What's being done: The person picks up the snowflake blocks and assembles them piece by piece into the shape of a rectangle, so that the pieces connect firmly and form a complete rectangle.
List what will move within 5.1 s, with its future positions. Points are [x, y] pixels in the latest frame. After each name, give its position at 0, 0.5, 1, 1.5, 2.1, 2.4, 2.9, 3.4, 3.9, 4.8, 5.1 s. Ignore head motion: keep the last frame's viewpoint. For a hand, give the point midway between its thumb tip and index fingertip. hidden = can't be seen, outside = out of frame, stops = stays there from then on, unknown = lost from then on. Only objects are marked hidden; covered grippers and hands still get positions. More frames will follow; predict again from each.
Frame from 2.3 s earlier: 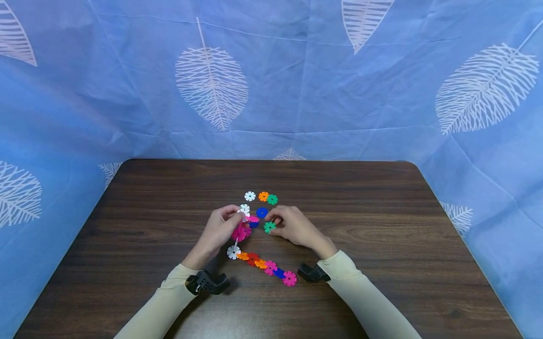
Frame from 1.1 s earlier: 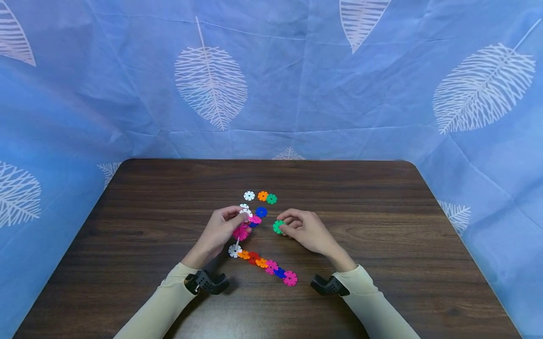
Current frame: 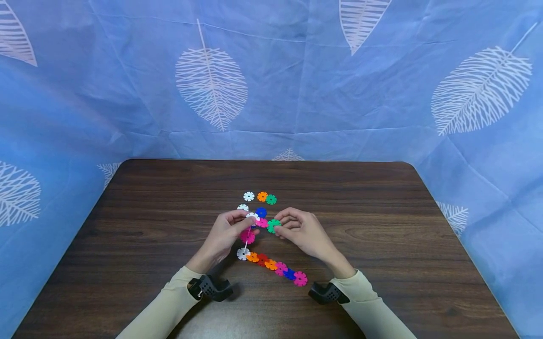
green snowflake block: [274, 226] [276, 226] [274, 226] [268, 222] [267, 221] [267, 221] [267, 222] [267, 222] [266, 221] [262, 224] [262, 224]
green snowflake block: [271, 200] [271, 200] [271, 200] [271, 200] [271, 200] [271, 200] [271, 200] [271, 199] [273, 201] [279, 220] [277, 225]
right hand: [285, 227] [285, 226] [284, 225] [286, 222] [289, 212] [288, 205] [283, 197] [280, 199] [282, 200] [290, 222] [288, 227]

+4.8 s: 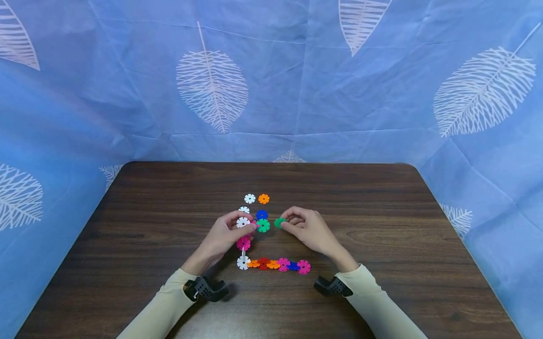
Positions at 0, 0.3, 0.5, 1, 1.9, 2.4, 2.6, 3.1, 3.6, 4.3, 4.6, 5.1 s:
multicolored snowflake block assembly: [249, 263] [250, 264] [251, 266] [252, 267] [254, 273] [255, 274] [256, 275] [253, 276] [254, 277] stops
green snowflake block: [279, 222] [277, 227] [277, 228] [277, 229] [277, 232] [278, 233] [278, 234] stops
left hand: [264, 223] [266, 227] [267, 229] [268, 229] [271, 232] [274, 234] [275, 235] [275, 235] [276, 235] [274, 237] stops
right hand: [290, 224] [288, 229] [288, 229] [286, 230] [285, 234] [287, 236] [287, 237] [287, 238] [286, 239] [284, 237] [285, 237] [288, 219]

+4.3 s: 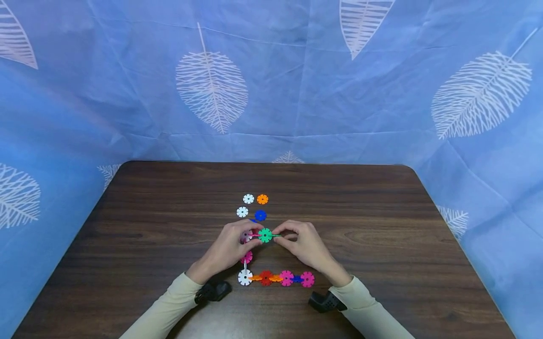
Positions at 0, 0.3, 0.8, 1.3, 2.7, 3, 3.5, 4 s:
blue snowflake block: [260, 216] [260, 216] [260, 216] [260, 216] [280, 223] [287, 224] [287, 230] [280, 236]
right hand: [282, 238] [283, 238] [286, 220] [276, 213] [286, 222] [295, 224] [296, 229] [290, 234]

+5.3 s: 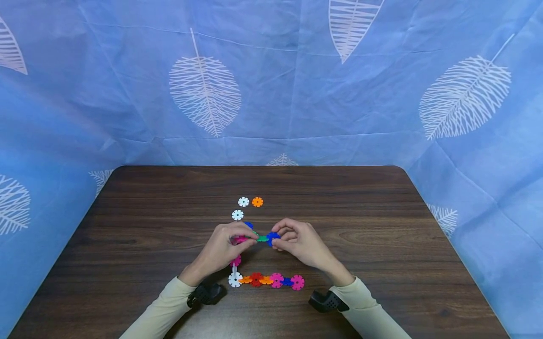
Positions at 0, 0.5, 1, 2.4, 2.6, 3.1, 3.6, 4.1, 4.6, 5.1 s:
multicolored snowflake block assembly: [243, 280] [241, 280] [241, 279] [236, 278] [235, 277] [235, 277] [236, 278] [236, 276] [235, 278] [231, 280]
green snowflake block: [251, 237] [252, 238] [250, 237] [244, 237] [243, 237] [244, 237] [244, 237] [242, 234] [240, 234] [242, 239]
green snowflake block: [262, 238] [262, 240] [261, 238] [256, 238] [255, 238] [256, 239] [256, 239] [253, 235] [251, 234] [252, 239]
blue snowflake block: [273, 239] [272, 240] [270, 238] [266, 239] [265, 239] [266, 240] [266, 239] [264, 235] [261, 233] [261, 239]
blue snowflake block: [249, 226] [249, 226] [249, 226] [249, 226] [247, 226] [270, 230] [283, 231] [282, 232] [286, 233] [280, 234]
right hand: [282, 238] [280, 238] [282, 236] [263, 228] [264, 228] [284, 231] [293, 230] [290, 232] [293, 233] [288, 237]

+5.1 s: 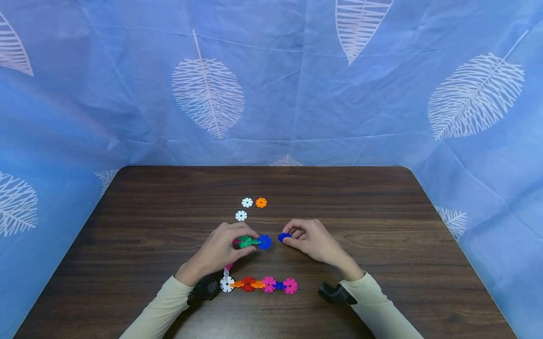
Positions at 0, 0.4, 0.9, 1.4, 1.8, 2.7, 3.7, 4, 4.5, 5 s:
blue snowflake block: [284, 237] [278, 242] [278, 244] [276, 244] [276, 244] [275, 242] [273, 244] [272, 243] stops
right hand: [292, 239] [287, 245] [286, 247] [284, 248] [283, 248] [283, 246] [281, 247] [285, 242] [290, 222] [279, 207]

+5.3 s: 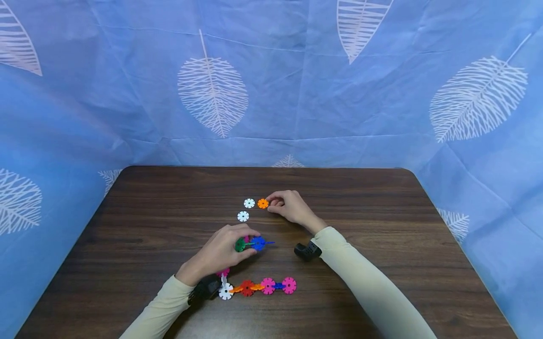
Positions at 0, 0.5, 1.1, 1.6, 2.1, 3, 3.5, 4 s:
orange snowflake block: [263, 203] [267, 207] [296, 229] [298, 239] [295, 240] [284, 241] [281, 244] [279, 246]
right hand: [277, 204] [279, 209] [305, 234] [307, 239] [304, 239] [294, 239] [291, 242] [289, 243]

